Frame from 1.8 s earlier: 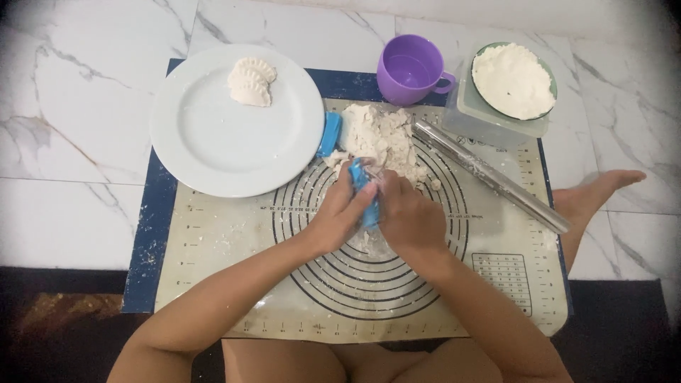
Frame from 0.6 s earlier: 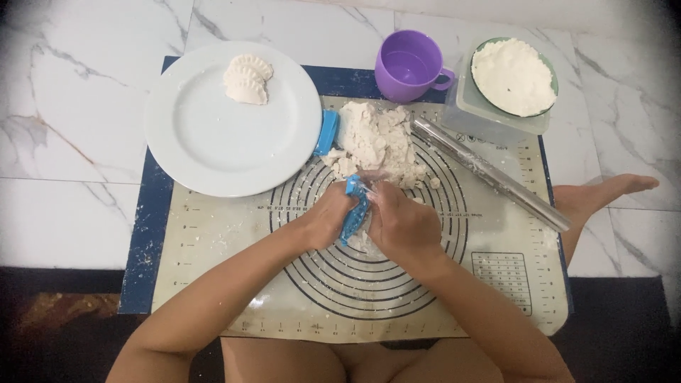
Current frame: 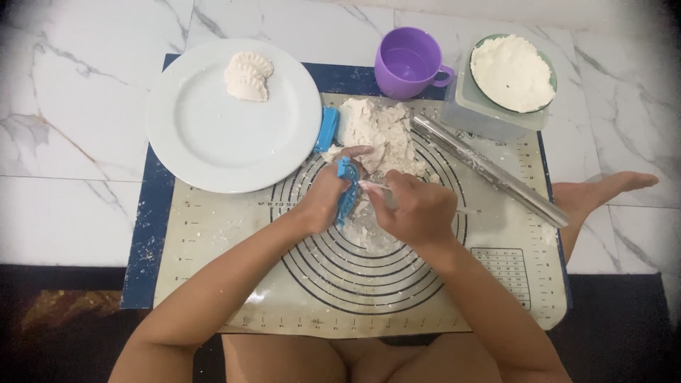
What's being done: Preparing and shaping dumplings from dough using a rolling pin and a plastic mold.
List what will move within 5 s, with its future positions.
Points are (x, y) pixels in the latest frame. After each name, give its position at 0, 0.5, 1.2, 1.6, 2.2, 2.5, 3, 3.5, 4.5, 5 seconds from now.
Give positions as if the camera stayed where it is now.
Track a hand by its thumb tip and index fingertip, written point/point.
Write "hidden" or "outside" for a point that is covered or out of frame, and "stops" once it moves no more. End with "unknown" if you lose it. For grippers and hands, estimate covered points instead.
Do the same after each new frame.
left hand: (354, 173)/(360, 194) (352, 193)/(375, 156) (356, 195)/(378, 188) (350, 196)/(379, 157) (352, 190)/(376, 165) (351, 192)/(379, 156) (344, 190)/(370, 147) (351, 196)/(373, 150) (349, 177)/(369, 146) (345, 177)/(364, 148)
right hand: (369, 188)/(394, 184) (368, 184)/(387, 182) (371, 189)/(381, 191) (370, 195)/(387, 186) (366, 191)/(387, 182) (368, 188)/(388, 177) (368, 191)/(388, 181) (368, 190)/(388, 182) (369, 190)/(385, 179) (365, 193)/(381, 178)

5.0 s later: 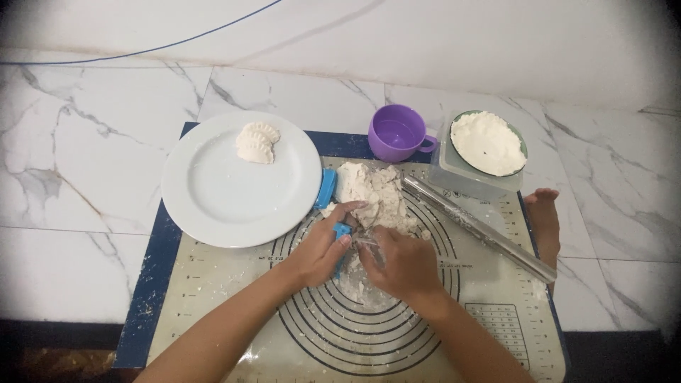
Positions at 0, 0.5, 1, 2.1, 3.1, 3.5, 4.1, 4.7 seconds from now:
blue dumpling mold half: (342, 243) (337, 231) (326, 227) (385, 211) (389, 212) (387, 226) (393, 222) (385, 223)
blue dumpling mold half: (326, 188) (326, 188) (326, 188) (326, 186) (344, 235) (337, 230) (363, 227) (338, 216)
left hand: (345, 233)/(363, 205) (343, 235)/(357, 201) (329, 220)/(346, 184) (342, 203)/(320, 177) (351, 221)/(357, 212) (359, 223)/(355, 204) (348, 242)/(365, 201) (356, 219)/(353, 203)
right hand: (364, 245)/(378, 232) (357, 256)/(372, 253) (359, 255)/(362, 250) (376, 217)/(388, 208) (386, 215)/(396, 204) (385, 217)/(385, 216) (392, 210)/(392, 212) (382, 220)/(386, 216)

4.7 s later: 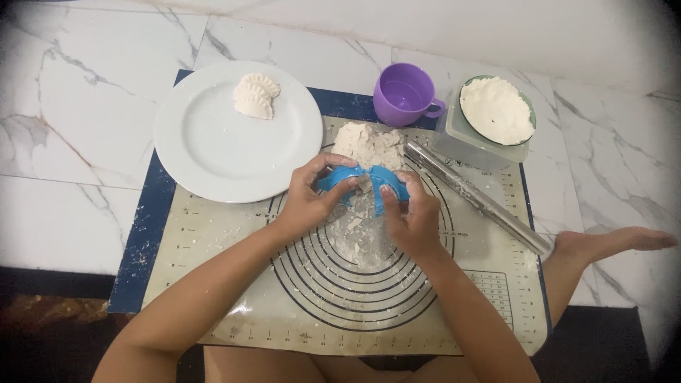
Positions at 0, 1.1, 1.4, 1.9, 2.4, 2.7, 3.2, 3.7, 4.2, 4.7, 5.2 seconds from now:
blue dumpling mold half: (387, 186) (375, 198) (377, 189) (370, 197) (373, 204) (373, 206) (323, 152) (313, 132) (315, 128) (317, 128) (311, 126)
blue dumpling mold half: (339, 179) (343, 193) (341, 184) (341, 197) (347, 205) (346, 206) (298, 150) (310, 154) (314, 149) stops
purple plastic cup: (403, 95) (403, 95) (403, 95) (403, 95) (403, 95) (403, 95) (403, 95) (403, 95) (404, 97) (389, 100) (378, 106)
left hand: (358, 181)/(355, 164) (359, 197)/(355, 177) (361, 179)/(350, 158) (352, 175)/(351, 164) (351, 184)/(356, 188) (358, 190)/(363, 193) (306, 134)/(295, 118) (314, 152)/(295, 120) (322, 155)/(313, 134) (325, 154)/(316, 135) (336, 156)/(322, 133)
right hand: (385, 183)/(388, 180) (378, 196)/(375, 198) (377, 181)/(375, 191) (374, 182)/(366, 197) (374, 186)/(373, 205) (376, 189)/(373, 206) (387, 176)/(388, 172) (402, 158)/(420, 134) (392, 129)/(394, 125) (396, 135)/(384, 131) (393, 133)/(376, 134)

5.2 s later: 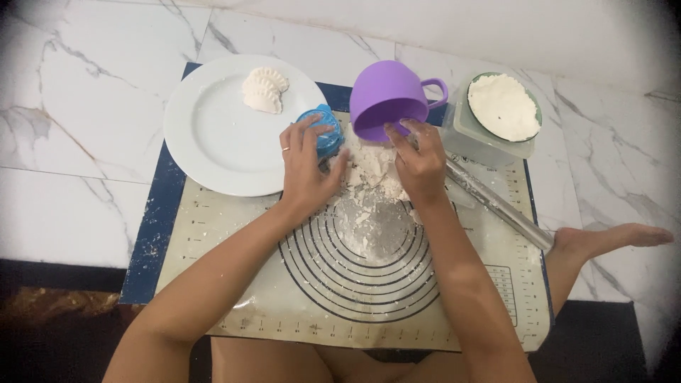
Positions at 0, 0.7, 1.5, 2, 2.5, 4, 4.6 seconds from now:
blue dumpling mold half: (320, 121) (309, 115) stops
blue dumpling mold half: (325, 144) (302, 135) stops
purple plastic cup: (388, 101) (395, 88) (386, 105) (391, 105) (396, 90) stops
crumbly white dough: (371, 165) (371, 165) (371, 165) (371, 165) (361, 148) (364, 140) (371, 145)
left hand: (347, 151)/(333, 128) (354, 163)/(337, 115) (352, 168)/(346, 134) (356, 174)/(348, 133) (366, 195)/(341, 127) (365, 185)/(340, 123) (381, 197)/(340, 119)
right hand: (402, 129)/(385, 129) (397, 127)/(391, 114) (398, 127)/(398, 104) (398, 123)/(399, 108) (349, 146)/(372, 108) (352, 147)/(363, 121) (347, 153)/(363, 126)

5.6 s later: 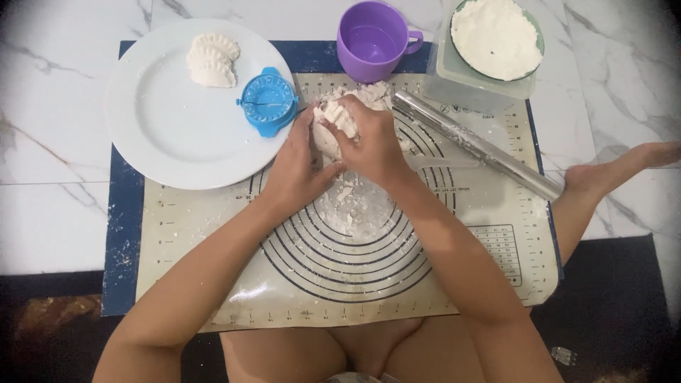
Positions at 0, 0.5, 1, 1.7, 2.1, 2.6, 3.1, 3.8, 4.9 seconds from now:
crumbly white dough: (338, 124) (342, 127) (346, 120) (375, 111) (371, 119) (363, 118) (360, 121) (336, 130) (318, 129)
left hand: (350, 166)/(312, 107) (353, 164)/(318, 111) (350, 159)/(322, 108) (328, 141)/(311, 98) (325, 140)/(316, 99) (319, 136)/(316, 102) (314, 132)/(314, 100) (311, 138)/(314, 106) (316, 131)/(308, 115)
right hand: (325, 125)/(333, 111) (339, 107)/(344, 106) (348, 97)/(341, 106) (405, 64)/(377, 87) (386, 78)/(374, 102) (394, 84)/(397, 120) (385, 90)/(373, 131) (339, 155)/(337, 111) (314, 140)/(326, 122)

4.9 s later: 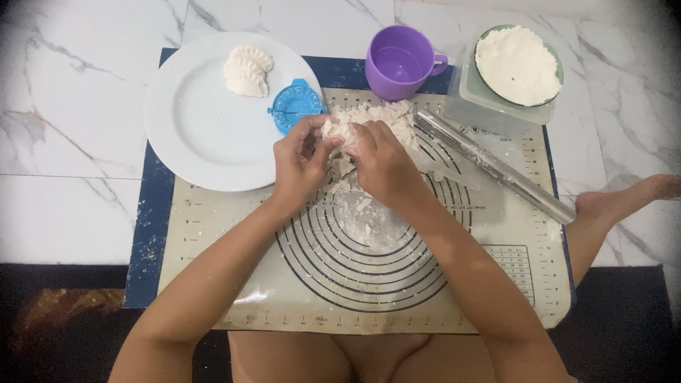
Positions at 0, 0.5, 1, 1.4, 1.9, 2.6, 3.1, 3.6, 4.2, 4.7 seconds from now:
crumbly white dough: (344, 136) (345, 142) (356, 143) (354, 143) (367, 150) (372, 144) (378, 138) (387, 135) (380, 147) (386, 144)
left hand: (341, 138)/(334, 123) (342, 138)/(336, 129) (328, 138)/(333, 133) (293, 123)/(316, 118) (287, 123)/(315, 118) (320, 140)/(338, 137) (346, 151)/(349, 131) (361, 163)/(350, 134) (368, 166)/(359, 139) (361, 167)/(348, 143)
right hand: (340, 147)/(351, 130) (342, 150)/(357, 138) (349, 163)/(363, 139) (332, 149)/(351, 120) (319, 169)/(338, 147) (367, 117)/(372, 157) (392, 105)/(378, 140) (401, 112)/(394, 107) (416, 93)/(369, 112) (402, 110)/(376, 118)

